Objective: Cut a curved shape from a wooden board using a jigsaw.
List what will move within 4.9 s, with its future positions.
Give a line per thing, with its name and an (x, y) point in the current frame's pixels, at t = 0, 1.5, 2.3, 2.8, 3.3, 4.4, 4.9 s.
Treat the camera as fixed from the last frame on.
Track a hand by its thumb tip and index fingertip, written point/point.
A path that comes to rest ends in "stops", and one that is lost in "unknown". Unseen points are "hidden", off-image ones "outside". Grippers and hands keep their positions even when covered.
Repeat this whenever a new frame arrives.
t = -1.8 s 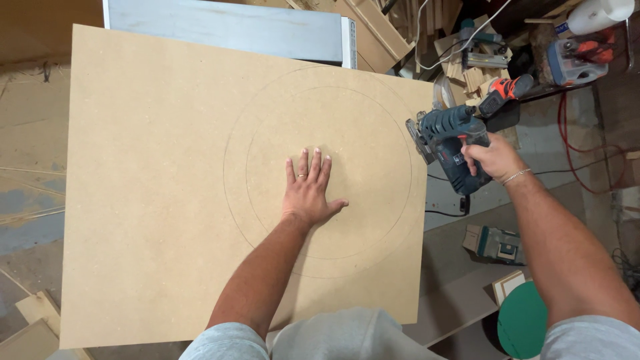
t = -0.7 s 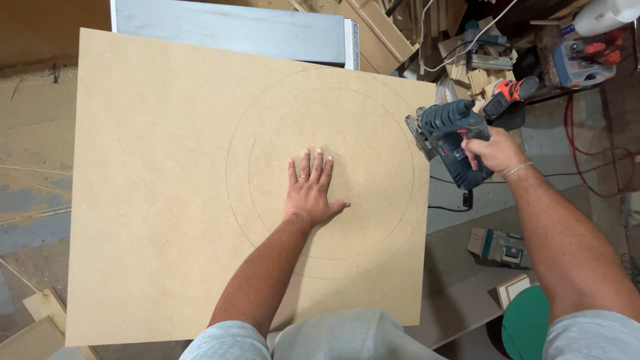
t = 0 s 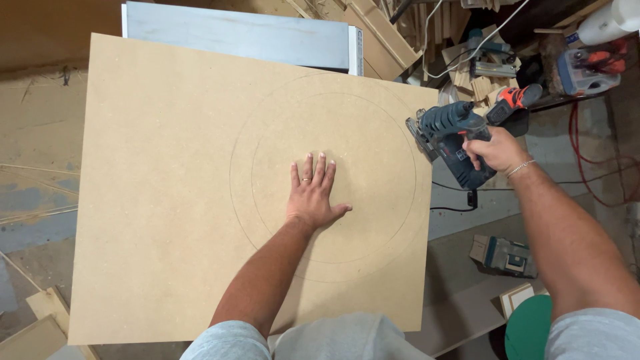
blue corded jigsaw: (455, 140) (459, 148) (454, 192) (426, 260) (422, 260) (397, 313) (397, 310)
large MDF board with drawn circles: (252, 194) hidden (237, 177) (218, 169) (211, 177) (200, 183) (181, 174)
right hand: (464, 147)/(470, 157) (462, 143)/(466, 146) (457, 188)/(464, 201) (431, 257)/(432, 268) (424, 255)/(424, 258) (401, 311)/(400, 318) (403, 314)/(401, 328)

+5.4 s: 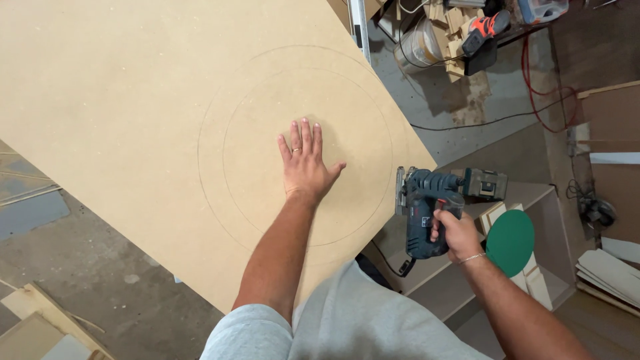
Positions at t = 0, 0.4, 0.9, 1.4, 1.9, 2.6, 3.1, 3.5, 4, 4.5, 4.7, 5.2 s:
blue corded jigsaw: (429, 209) (428, 207) (429, 205) (430, 201) (430, 197) (431, 190) (431, 184) (430, 180) (431, 175) (432, 171) (433, 167) (432, 163)
right hand: (434, 211)/(435, 224) (435, 208)/(436, 220) (436, 206)/(437, 216) (436, 202)/(437, 212) (438, 197)/(438, 210) (438, 189)/(437, 204) (439, 185)/(439, 199) (440, 181)/(439, 195) (438, 175)/(439, 189) (440, 169)/(441, 181) (439, 166)/(440, 179) (441, 162)/(442, 175)

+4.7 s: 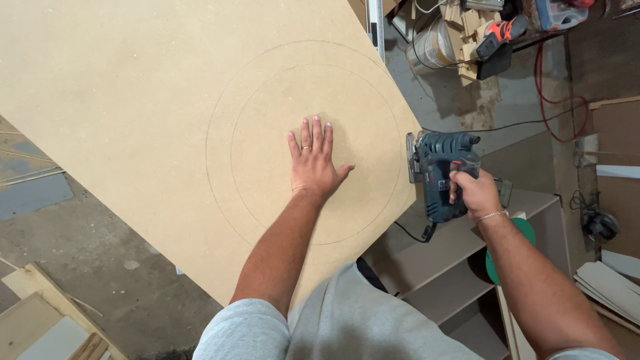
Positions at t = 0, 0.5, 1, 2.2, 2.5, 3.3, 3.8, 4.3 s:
blue corded jigsaw: (443, 173) (442, 169) (443, 164) (444, 152) (444, 149) (444, 142) stops
left hand: (354, 168)/(328, 127) (354, 168)/(328, 127) (354, 168)/(328, 127) (354, 168)/(328, 127) (354, 168)/(328, 126) (355, 167)/(328, 126) (354, 168)/(329, 126) (406, 222)/(413, 188)
right hand: (449, 173)/(450, 186) (451, 169)/(452, 182) (451, 164)/(452, 177) (452, 154)/(455, 167) (453, 152)/(454, 165) (452, 146)/(455, 157) (452, 143)/(455, 155) (451, 140)/(453, 152)

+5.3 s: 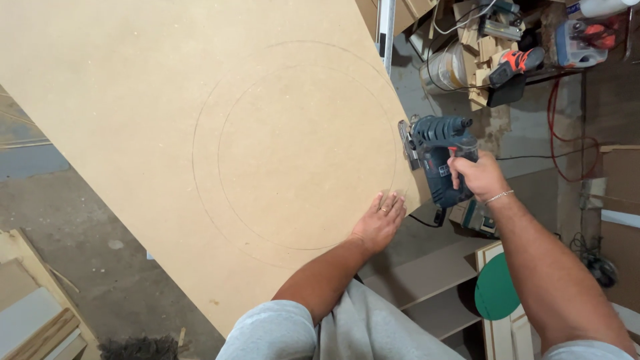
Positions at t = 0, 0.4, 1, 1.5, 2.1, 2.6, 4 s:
blue corded jigsaw: (440, 158) (440, 159) (440, 154) (440, 153) (439, 150) (439, 147) (435, 136)
right hand: (449, 163)/(449, 173) (450, 165)/(450, 174) (451, 161)/(452, 170) (451, 158)/(451, 166) (448, 153)/(451, 164) (448, 150)/(449, 162) (443, 139)/(446, 151)

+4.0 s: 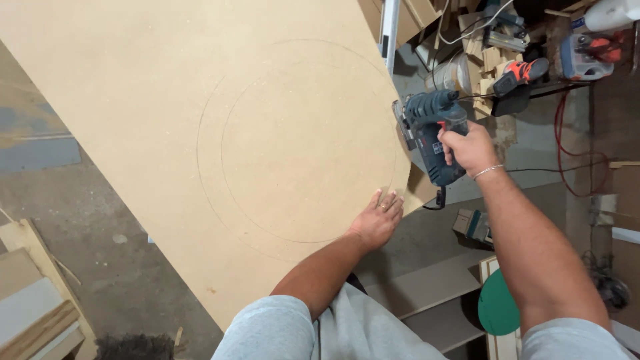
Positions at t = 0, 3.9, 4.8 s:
large MDF board with drawn circles: (215, 97) hidden (304, 99)
MDF corner offcut: (417, 188) outside hidden
left hand: (393, 223)/(402, 210) outside (461, 119)/(451, 120)

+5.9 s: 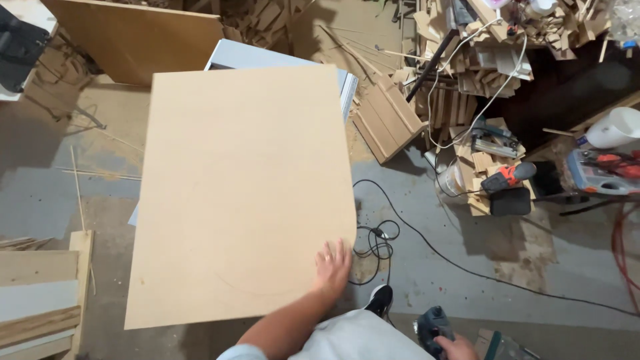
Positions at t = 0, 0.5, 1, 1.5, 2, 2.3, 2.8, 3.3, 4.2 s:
blue corded jigsaw: (435, 330) (418, 339) (428, 326) (405, 261) (376, 253) (372, 247) stops
large MDF board with drawn circles: (245, 190) (253, 201) (280, 158) (282, 155) (275, 142) (272, 148) (263, 151) (260, 148) (270, 144)
left hand: (340, 264)/(347, 247) (168, 308)/(172, 334) (187, 250)/(171, 260) (242, 207)/(222, 192) (293, 189)/(280, 166) (246, 162)/(220, 147) (205, 142)/(177, 139) stops
right hand: (436, 337)/(440, 346) (415, 339)/(420, 341) (419, 312)/(424, 322) (408, 261)/(409, 265) (379, 252)/(380, 256) (373, 246)/(374, 250) (380, 245)/(378, 251) (378, 248)/(376, 256) (378, 243)/(375, 247)

